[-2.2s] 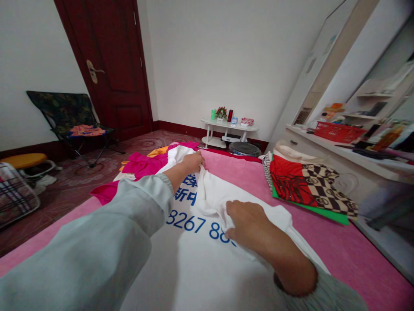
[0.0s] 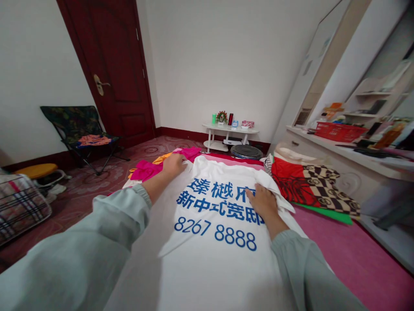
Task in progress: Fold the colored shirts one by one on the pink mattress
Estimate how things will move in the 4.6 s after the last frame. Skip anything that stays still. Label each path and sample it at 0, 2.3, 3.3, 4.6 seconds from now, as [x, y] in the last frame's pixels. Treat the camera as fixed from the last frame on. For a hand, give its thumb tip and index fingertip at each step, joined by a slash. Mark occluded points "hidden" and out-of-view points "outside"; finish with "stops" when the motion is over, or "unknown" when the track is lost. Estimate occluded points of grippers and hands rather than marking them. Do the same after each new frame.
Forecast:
white T-shirt with blue lettering: [213, 235] [220, 239] stops
left hand: [185, 162]/[185, 159] [222, 183]/[218, 176] [222, 183]/[213, 171] [213, 205]/[215, 196]
right hand: [248, 189]/[256, 184] [246, 166]/[249, 163] [212, 166]/[215, 153] [245, 207]/[251, 195]

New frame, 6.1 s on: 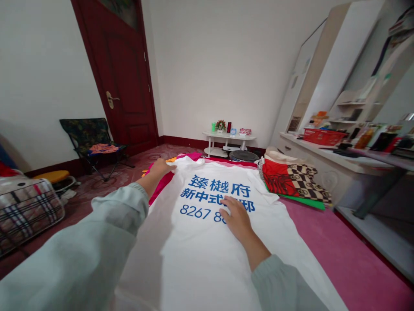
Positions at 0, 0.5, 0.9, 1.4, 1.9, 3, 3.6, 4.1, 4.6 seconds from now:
white T-shirt with blue lettering: [206, 223] [205, 224] [206, 226] [222, 233] [218, 239] [226, 228] [226, 222] stops
left hand: [175, 167]/[165, 164] [172, 164]/[167, 160] [208, 158]/[204, 152] [199, 210]/[194, 201] [189, 238]/[180, 230] [215, 193]/[215, 187] [213, 189]/[208, 182] [213, 189]/[209, 181] [213, 189]/[214, 183]
right hand: [222, 209]/[220, 201] [223, 209]/[220, 202] [223, 209]/[220, 202] [224, 208]/[223, 197] [226, 207]/[221, 200] [231, 201]/[230, 197] [234, 182]/[237, 181] [221, 169]/[223, 167] [236, 177]/[233, 176]

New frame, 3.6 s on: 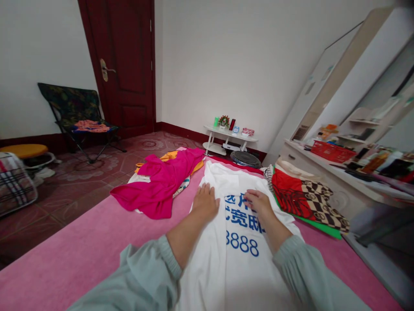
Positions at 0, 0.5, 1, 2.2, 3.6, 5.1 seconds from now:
left hand: [219, 199]/[213, 188] [219, 198]/[215, 188] [219, 199]/[221, 191] [220, 199]/[217, 189] [230, 209]/[229, 205] [222, 200]/[223, 192]
right hand: [244, 193]/[247, 192] [228, 175]/[230, 173] [243, 186]/[239, 183] [221, 169]/[218, 161] [245, 192]/[242, 189] [252, 191]/[252, 180]

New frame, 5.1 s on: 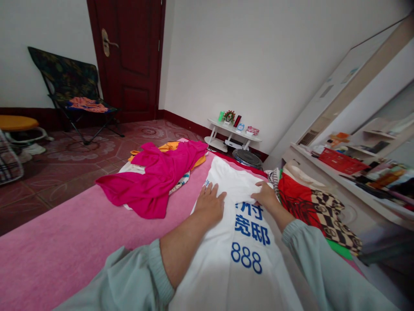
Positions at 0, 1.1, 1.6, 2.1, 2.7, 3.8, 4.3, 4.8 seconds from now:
white T-shirt with blue lettering: [236, 249] [239, 291] outside outside outside outside [247, 290] [236, 255]
left hand: [224, 202]/[225, 193] [213, 240]/[215, 217] unknown
right hand: [257, 195]/[258, 183] [234, 250]/[238, 225] [236, 260]/[238, 236] [239, 262]/[239, 239] [252, 300]/[241, 297] unknown

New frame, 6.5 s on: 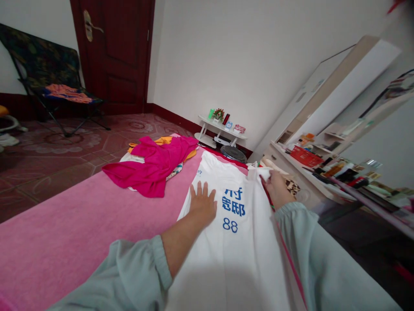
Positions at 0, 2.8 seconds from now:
white T-shirt with blue lettering: [226, 232] [216, 234]
left hand: [216, 202]/[214, 191] [213, 180]/[214, 170]
right hand: [265, 169]/[261, 166] outside

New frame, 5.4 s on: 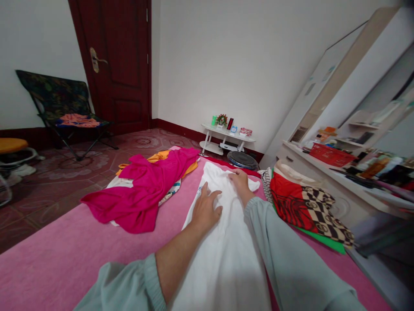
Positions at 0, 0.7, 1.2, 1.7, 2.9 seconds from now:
left hand: [218, 209]/[221, 193] [216, 201]/[215, 190] [214, 189]/[211, 186] [213, 193]/[216, 180] [247, 232]/[254, 220]
right hand: [229, 174]/[229, 172] [256, 176]/[255, 173] [228, 178]/[229, 172] [216, 174]/[215, 173] [247, 175]/[248, 172]

